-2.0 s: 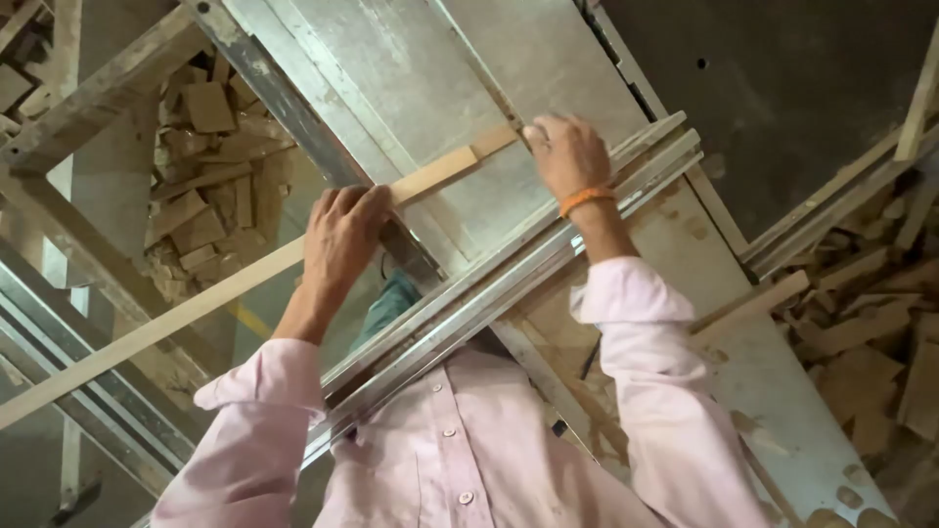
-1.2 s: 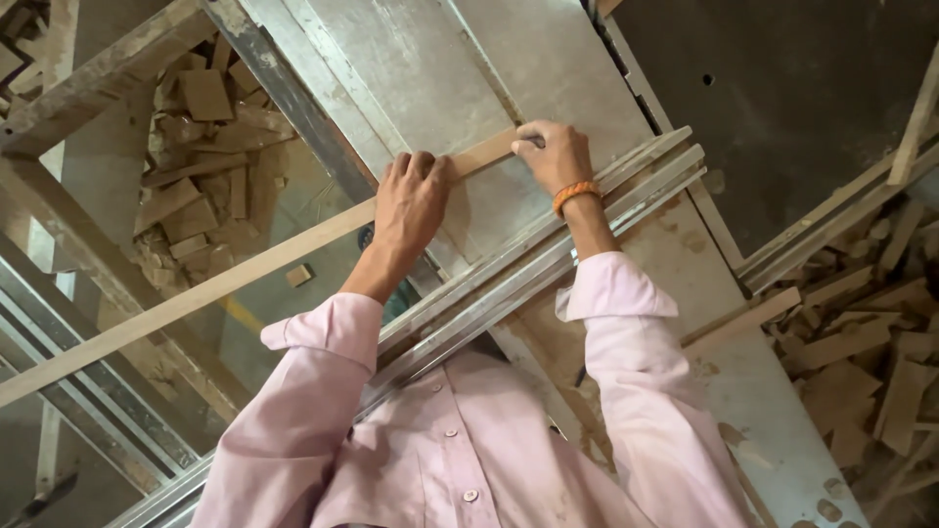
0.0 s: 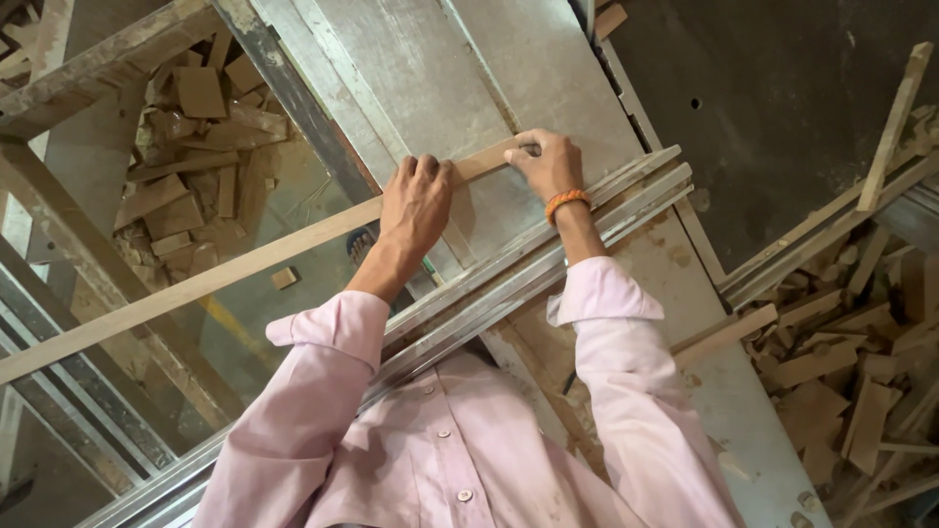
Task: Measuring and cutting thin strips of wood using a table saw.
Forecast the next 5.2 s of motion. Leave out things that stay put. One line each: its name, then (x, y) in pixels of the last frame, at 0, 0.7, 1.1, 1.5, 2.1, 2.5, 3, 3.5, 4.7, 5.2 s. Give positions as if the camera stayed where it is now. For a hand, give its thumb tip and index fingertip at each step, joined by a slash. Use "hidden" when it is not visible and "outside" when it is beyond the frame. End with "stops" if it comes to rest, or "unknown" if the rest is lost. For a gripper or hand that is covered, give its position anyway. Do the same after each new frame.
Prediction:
long thin wooden strip: (257, 261) (253, 260) (242, 265) (241, 267) (237, 270) (209, 276) (210, 278) (208, 277) (246, 260) (363, 263)
short wooden strip: (478, 163) (475, 164) (463, 169) (459, 170) (449, 177) (434, 180) hidden hidden (611, 133) (663, 257)
left hand: (440, 188)/(445, 169) (438, 188)/(444, 170) (393, 211)/(397, 190) (393, 208)/(401, 168) (461, 215)/(453, 182) (463, 209)/(452, 181) (478, 208)/(478, 192) (479, 206)/(476, 186) (244, 285)/(267, 248) (463, 217)/(489, 186)
right hand: (509, 153)/(517, 139) (506, 154)/(510, 130) (506, 152)/(510, 130) (506, 153)/(510, 130) (506, 158)/(516, 132) (455, 137)/(449, 113) (370, 194)/(368, 188) (377, 201)/(376, 196) (601, 163)/(619, 133) (657, 295)/(673, 291)

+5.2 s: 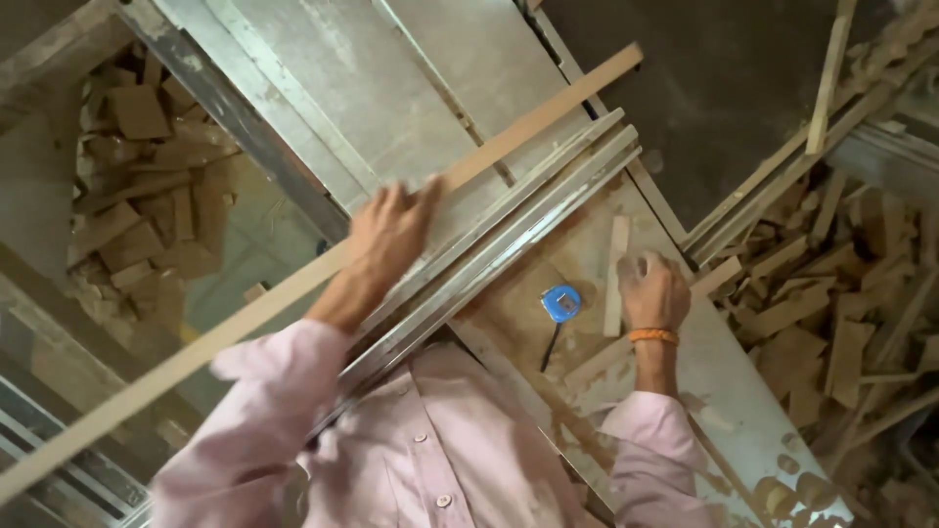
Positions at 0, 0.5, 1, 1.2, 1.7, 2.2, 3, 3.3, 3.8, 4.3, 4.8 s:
long thin wooden strip: (323, 268) (388, 235) (414, 242) (414, 243) (423, 238) stops
left hand: (418, 210)/(439, 177) (328, 267)/(315, 260) (351, 295)/(346, 294) (351, 294)/(346, 295) (369, 291)/(360, 291) stops
right hand: (621, 263)/(636, 257) (513, 154)/(498, 144) (486, 153)/(496, 158) (483, 161)/(495, 167) (481, 163)/(498, 170) stops

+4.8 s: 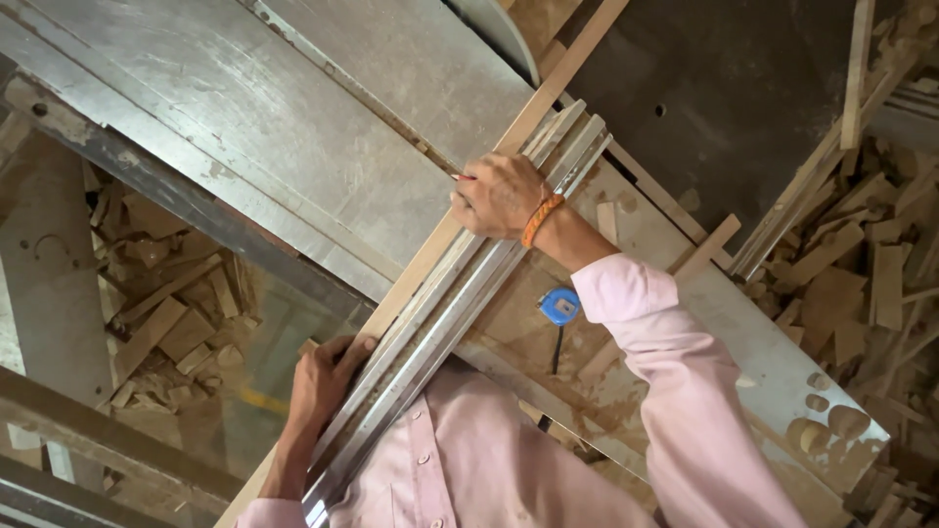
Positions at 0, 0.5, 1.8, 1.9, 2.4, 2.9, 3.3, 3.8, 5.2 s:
long thin wooden strip: (414, 274) (414, 273) (416, 271) (413, 272) (409, 283) (439, 261) (431, 210) (433, 241) (412, 279)
medium-length wooden stick: (685, 273) (685, 273) (685, 273) (685, 273) (685, 273) (685, 273) (685, 273) (697, 310) (731, 20)
small red pencil: (464, 177) (462, 177) (464, 177) (462, 178) (462, 177) (520, 242) (561, 287) (605, 336) (605, 336)
sliding saw table with metal fence: (489, 254) (488, 254) (489, 253) (487, 254) (485, 255) (487, 248) (484, 228) stops
right hand: (455, 194)/(473, 197) (455, 196)/(472, 199) (455, 195)/(473, 198) (455, 195)/(472, 198) (454, 197)/(469, 198) (485, 206)/(474, 193) (619, 311)/(628, 299) (706, 283)/(716, 277) (709, 27)/outside

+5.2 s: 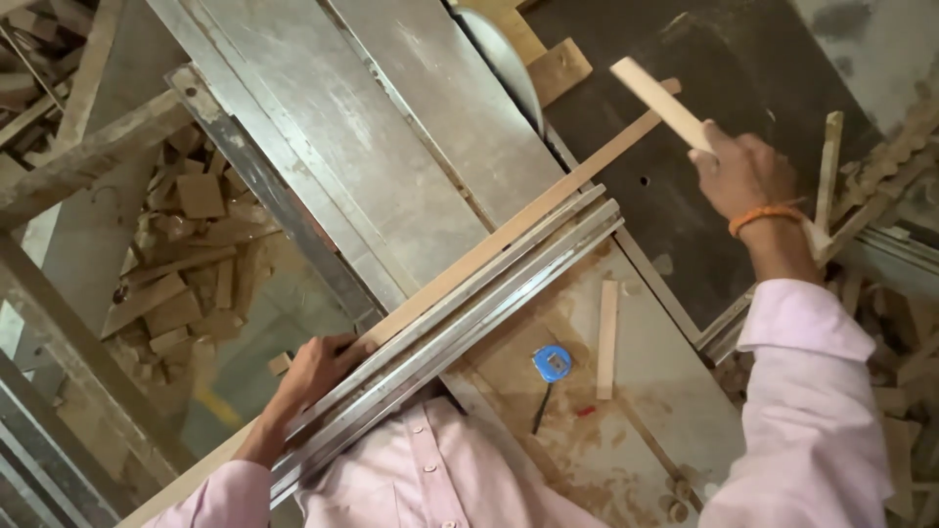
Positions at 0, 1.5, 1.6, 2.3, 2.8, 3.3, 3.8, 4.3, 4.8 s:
medium-length wooden stick: (719, 150) (727, 122) (710, 149) (741, 74) (674, 58) (837, 86) (678, 358) (676, 347) (676, 347)
notched wooden block: (521, 41) (556, 48) (556, 50) (566, 12) outside hidden hidden hidden hidden
right hand: (701, 150)/(710, 118) (719, 137)/(730, 98) (694, 161)/(690, 125) (717, 82)/(726, 43) (656, 63)/(647, 36) (816, 91)/(834, 63) (651, 364)/(676, 352) (456, 263)/(470, 250) (456, 256)/(472, 249)

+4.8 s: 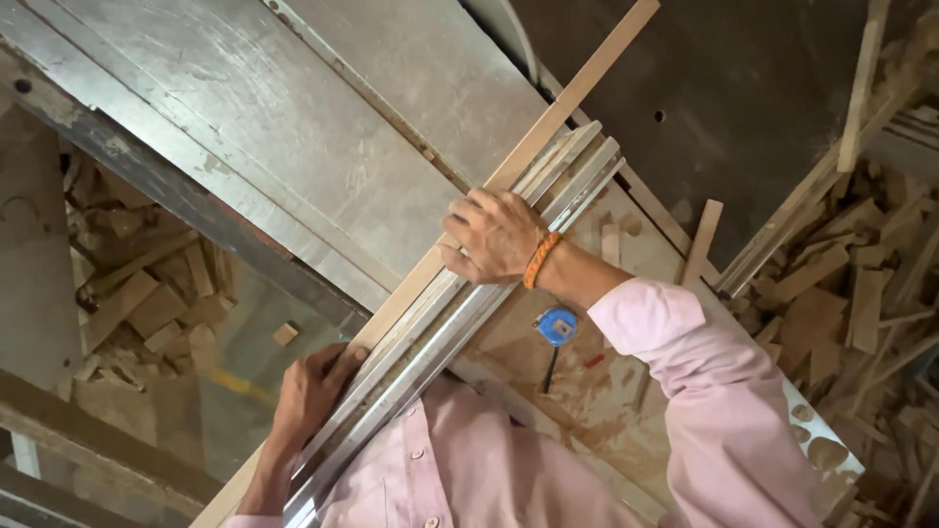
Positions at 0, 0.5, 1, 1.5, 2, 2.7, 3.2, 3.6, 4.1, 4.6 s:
long thin wooden strip: (414, 283) (404, 294) (399, 302) (397, 302) (398, 302) (376, 327) (373, 339) (392, 325) (386, 298) (369, 304)
sliding saw table with metal fence: (497, 249) (494, 253) (495, 251) (496, 248) (496, 247) (494, 247) (493, 247) (498, 243) (474, 245) (487, 245)
left hand: (356, 352)/(354, 356) (322, 393)/(322, 386) (322, 393)/(323, 385) (322, 392)/(322, 381) (323, 391)/(319, 384) (321, 393)/(321, 384) (323, 395)/(323, 387) (328, 390)/(325, 394) (314, 394)/(317, 391) (302, 395)/(298, 384)
right hand: (442, 251)/(458, 234) (442, 249)/(454, 233) (442, 249)/(455, 231) (444, 248)/(456, 230) (445, 249)/(456, 230) (444, 250)/(455, 231) (448, 252)/(461, 235) (526, 230)/(528, 227) (604, 12)/outside (639, 40)/(638, 10)

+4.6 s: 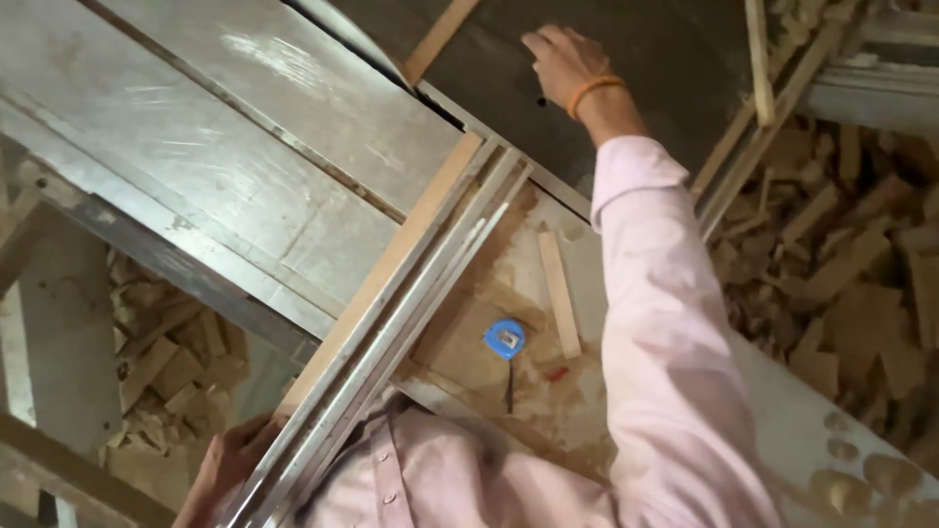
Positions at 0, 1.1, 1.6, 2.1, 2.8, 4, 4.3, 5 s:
long thin wooden strip: (340, 337) (353, 291) (261, 361) (210, 400) (166, 432) (135, 456) stops
medium-length wooden stick: (654, 281) (654, 281) (652, 328) (674, 284) (320, 256) (284, 293) (284, 293) (275, 304)
short wooden strip: (443, 35) (644, 353) (624, 363) (624, 363) (624, 363) (624, 363) hidden hidden
left hand: (273, 426)/(275, 418) (278, 415)/(287, 396) (225, 424)/(222, 395) (169, 458)/(161, 426) (250, 345)/(238, 322) (209, 394)/(189, 371) (209, 394)/(192, 377) (177, 418)/(170, 404)
right hand: (535, 64)/(528, 40) (658, 373)/(671, 359) (636, 359)/(668, 339) (673, 329)/(683, 324) (330, 266)/(316, 236) (344, 230)/(317, 213) (344, 225)/(319, 212) (348, 222)/(342, 217)

